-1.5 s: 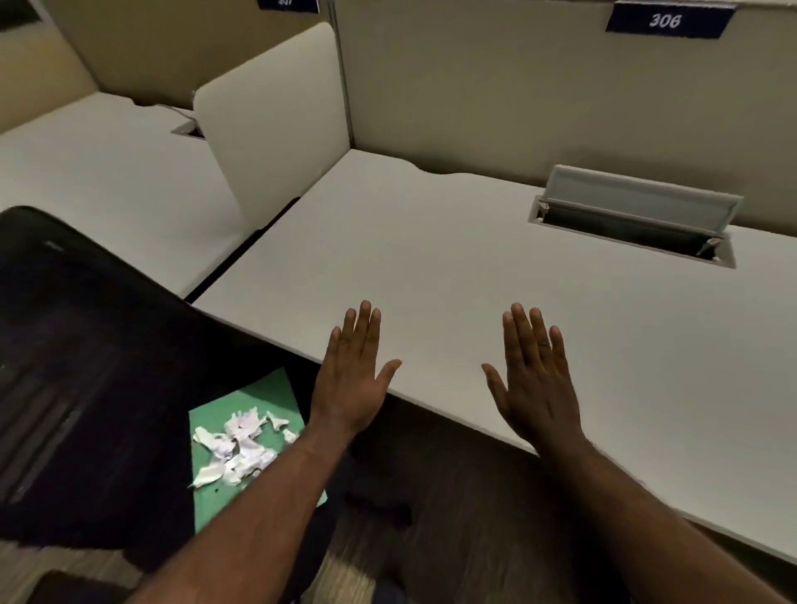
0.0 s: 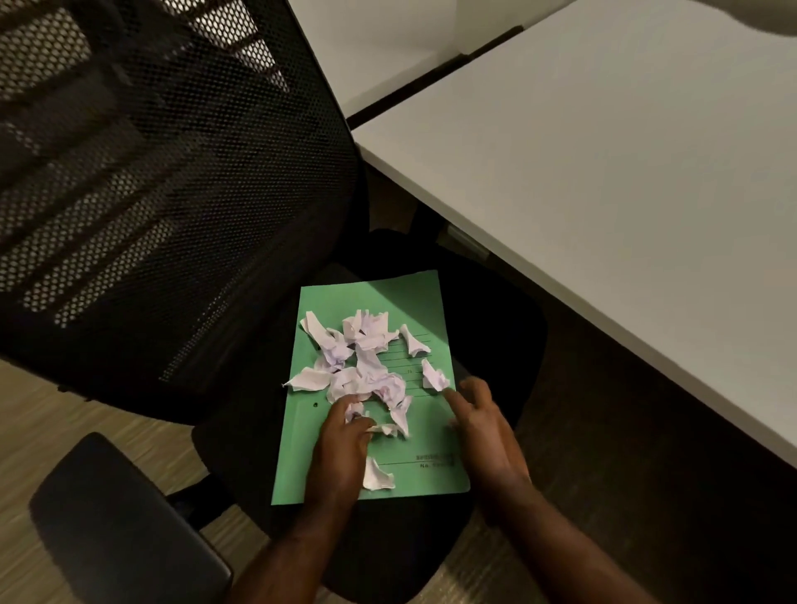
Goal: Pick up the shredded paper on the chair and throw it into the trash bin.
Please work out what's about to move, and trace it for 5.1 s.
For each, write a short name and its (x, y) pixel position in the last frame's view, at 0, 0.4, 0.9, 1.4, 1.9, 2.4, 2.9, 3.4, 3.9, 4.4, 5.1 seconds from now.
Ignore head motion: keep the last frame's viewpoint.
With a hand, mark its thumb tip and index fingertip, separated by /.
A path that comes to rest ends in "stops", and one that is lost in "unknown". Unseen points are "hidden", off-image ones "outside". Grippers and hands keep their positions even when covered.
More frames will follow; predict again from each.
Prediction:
bunch of white paper scraps: (356, 410) (338, 381) (318, 375) (334, 391) (602, 499) outside outside outside outside hidden hidden
bunch of white paper scraps: (433, 376) (426, 367) (402, 418) (426, 396) (669, 533) outside outside outside outside hidden hidden
left hand: (366, 428)/(366, 398) (335, 403)/(347, 389) (316, 397)/(332, 382) (330, 409)/(345, 391) (552, 494)/(571, 484) outside outside outside outside outside (406, 492)/(407, 428)
right hand: (427, 412)/(429, 400) (427, 395)/(419, 380) (421, 434)/(392, 393) (428, 433)/(418, 418) (647, 567)/(644, 535) outside outside outside outside outside (517, 543)/(504, 482)

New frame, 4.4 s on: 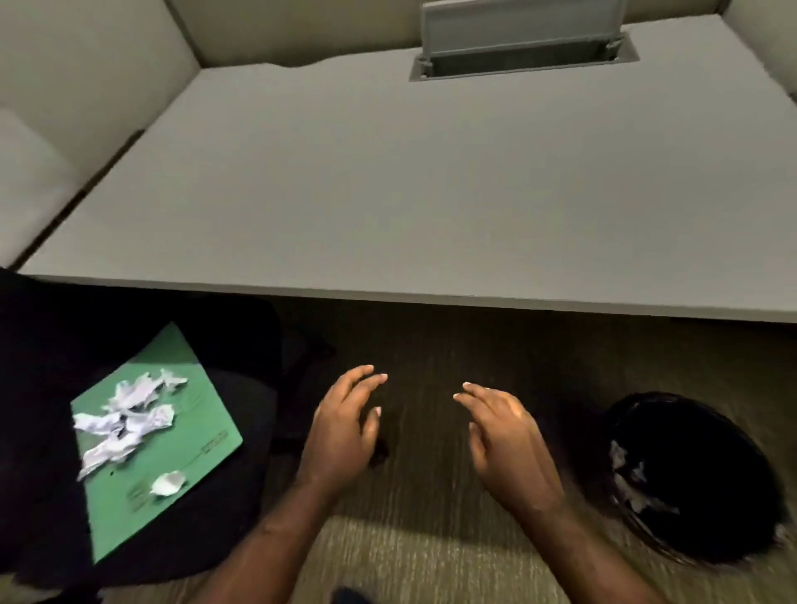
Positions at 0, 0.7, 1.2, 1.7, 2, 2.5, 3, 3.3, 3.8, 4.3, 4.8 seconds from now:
bunch of white paper scraps: (107, 451) (107, 451) (107, 451) (119, 449) (118, 455) (139, 449) (119, 455) (72, 447) (126, 393) (419, 389) (716, 449)
bunch of white paper scraps: (172, 381) (172, 381) (172, 381) (172, 381) (164, 410) (158, 401) (163, 417) (150, 404) (245, 397) (509, 429) (773, 501)
left hand: (376, 412)/(383, 376) (146, 473)/(127, 435) (172, 495)/(162, 463) (73, 441)/(75, 431) (67, 443)/(65, 433) (120, 455)/(110, 441) (76, 451)/(78, 453) (5, 441)/(23, 439) (59, 382)/(79, 384) (393, 366)/(398, 368) (717, 414)/(711, 419)
right hand: (475, 431)/(457, 397) (200, 443)/(177, 417) (168, 429)/(145, 404) (130, 431)/(120, 392) (137, 433)/(131, 425) (145, 412)/(133, 411) (145, 421)/(143, 421) (125, 422)/(121, 411) (224, 421)/(210, 406) (498, 453)/(495, 429) (771, 527)/(772, 509)

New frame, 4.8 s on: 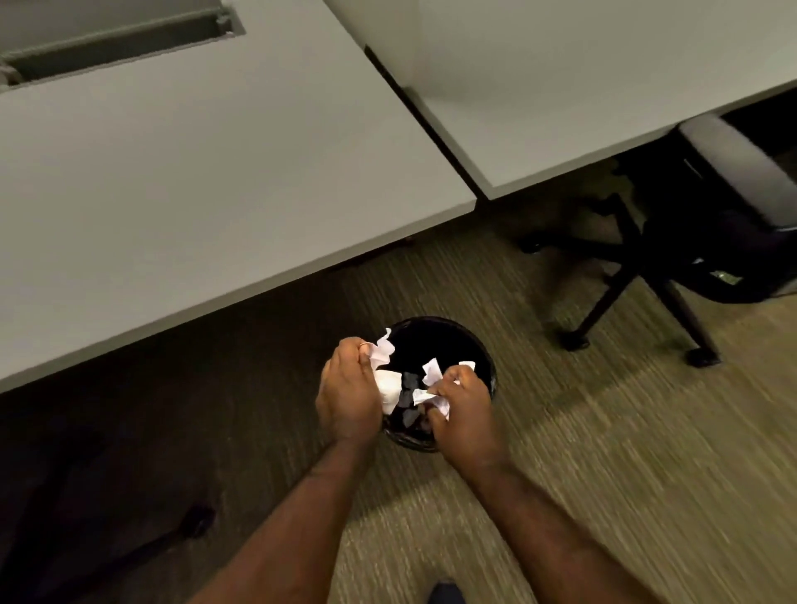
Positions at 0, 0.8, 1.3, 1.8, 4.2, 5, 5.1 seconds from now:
bunch of white paper scraps: (384, 371) (425, 389) hidden hidden hidden hidden hidden
left hand: (362, 347)/(365, 351) (411, 347)/(404, 331) (252, 392)/(242, 365) outside outside outside outside
right hand: (433, 411)/(429, 397) (442, 384)/(440, 346) (314, 403)/(303, 362) (58, 514)/(17, 465) outside outside outside

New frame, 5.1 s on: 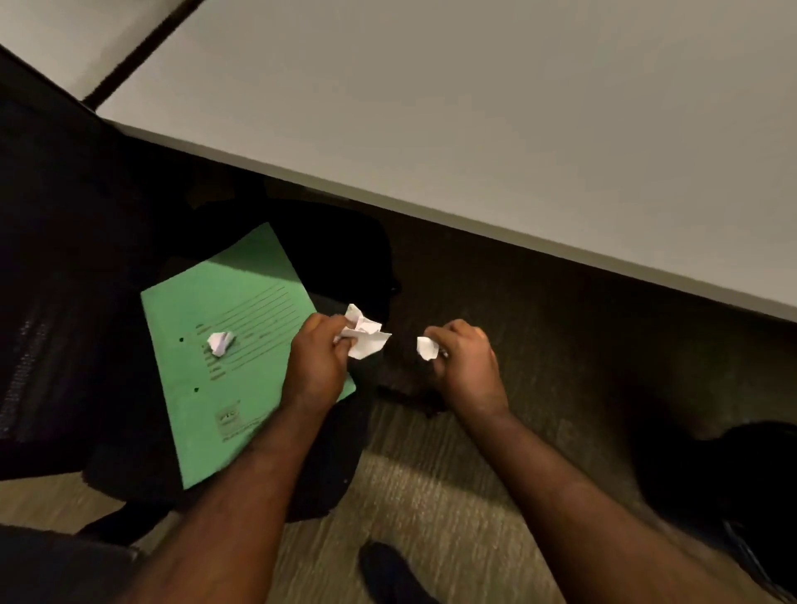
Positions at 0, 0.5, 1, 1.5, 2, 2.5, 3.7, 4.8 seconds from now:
bunch of white paper scraps: (365, 334) (606, 397) outside outside outside hidden hidden hidden
bunch of white paper scraps: (428, 347) (674, 452) outside outside outside hidden hidden hidden
small crumpled paper scrap: (220, 342) (220, 342) (220, 342) (220, 342) (220, 342) (220, 342) (283, 351) (687, 479)
left hand: (343, 344)/(352, 328) (557, 393)/(571, 380) outside outside (771, 480)/outside (451, 393)/(449, 346) (293, 352)/(288, 329) (680, 485)/(695, 445)
right hand: (437, 350)/(426, 334) (672, 462)/(661, 434) outside outside outside (540, 457)/(539, 405) (342, 391)/(335, 348) (696, 492)/(689, 464)

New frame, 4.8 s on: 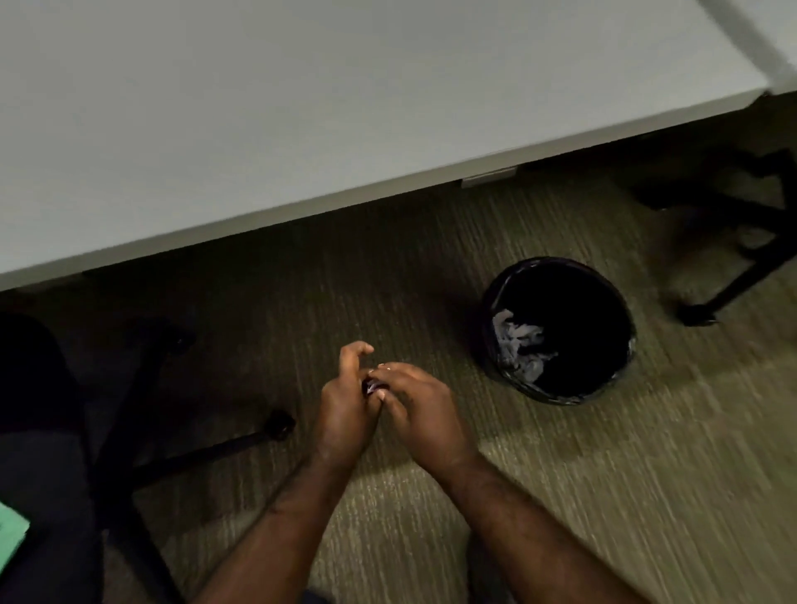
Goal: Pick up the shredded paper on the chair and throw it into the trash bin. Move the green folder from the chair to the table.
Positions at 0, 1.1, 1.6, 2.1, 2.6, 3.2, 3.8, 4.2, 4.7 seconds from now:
green folder: (10, 533) (10, 533) (10, 533) (10, 533) (10, 533) outside outside outside outside
small crumpled paper scrap: (372, 387) (558, 332) hidden hidden hidden hidden hidden hidden hidden
left hand: (381, 393)/(373, 350) (495, 345)/(489, 292) (332, 385)/(301, 324) outside outside outside outside outside outside
right hand: (384, 394)/(370, 372) (560, 336)/(586, 289) (409, 383)/(419, 314) (87, 464)/(65, 385) outside outside outside outside outside

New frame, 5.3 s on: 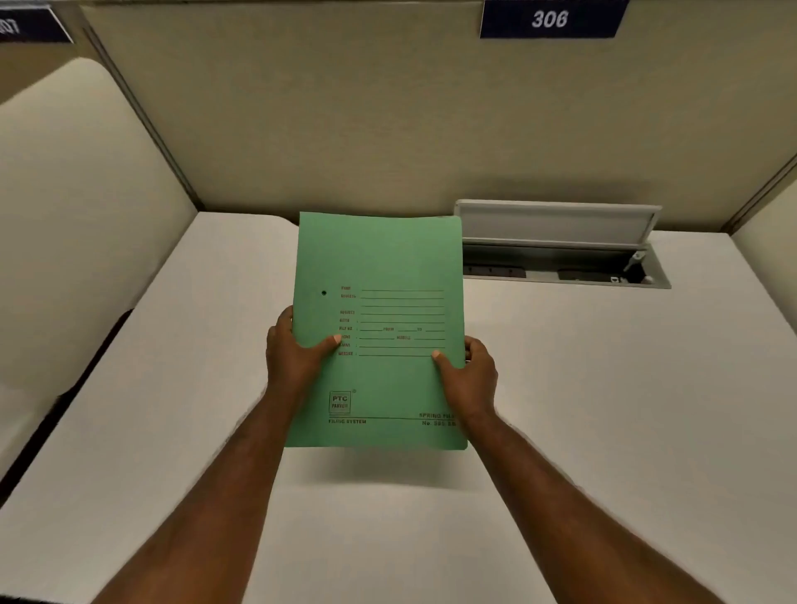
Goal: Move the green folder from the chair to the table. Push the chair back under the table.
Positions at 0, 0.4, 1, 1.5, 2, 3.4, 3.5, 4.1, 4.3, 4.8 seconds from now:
green folder: (377, 330) (381, 313) (377, 292) (376, 284) stops
left hand: (341, 337)/(307, 312) (355, 314)/(324, 291) (352, 286)/(324, 270) (347, 288)/(321, 267) (332, 372)/(292, 324) unknown
right hand: (438, 352)/(451, 339) (423, 322)/(442, 306) (402, 306)/(426, 288) (401, 306)/(426, 282) (422, 388)/(447, 325) unknown

